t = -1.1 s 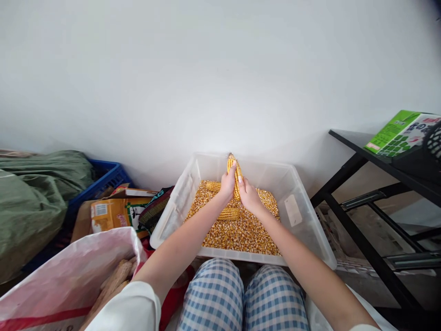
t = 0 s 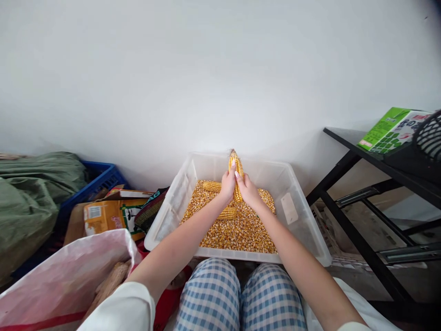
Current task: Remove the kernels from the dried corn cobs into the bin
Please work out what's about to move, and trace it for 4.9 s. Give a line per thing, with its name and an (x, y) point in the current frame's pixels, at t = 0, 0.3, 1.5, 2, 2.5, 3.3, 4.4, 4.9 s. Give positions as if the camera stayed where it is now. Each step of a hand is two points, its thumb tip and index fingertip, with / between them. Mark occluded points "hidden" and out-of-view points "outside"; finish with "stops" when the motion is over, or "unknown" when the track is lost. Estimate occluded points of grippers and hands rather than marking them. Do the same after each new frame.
dried yellow corn cob: (236, 172) (236, 177) (241, 180) (242, 185) (242, 181) (246, 185) (244, 184) (247, 182)
left hand: (234, 165)/(239, 170) (233, 168)/(239, 174) (240, 169)/(242, 175) (238, 170)/(244, 174) (240, 167)/(242, 172) (244, 172)/(247, 176) (241, 171)/(245, 174) (257, 188)/(249, 173)

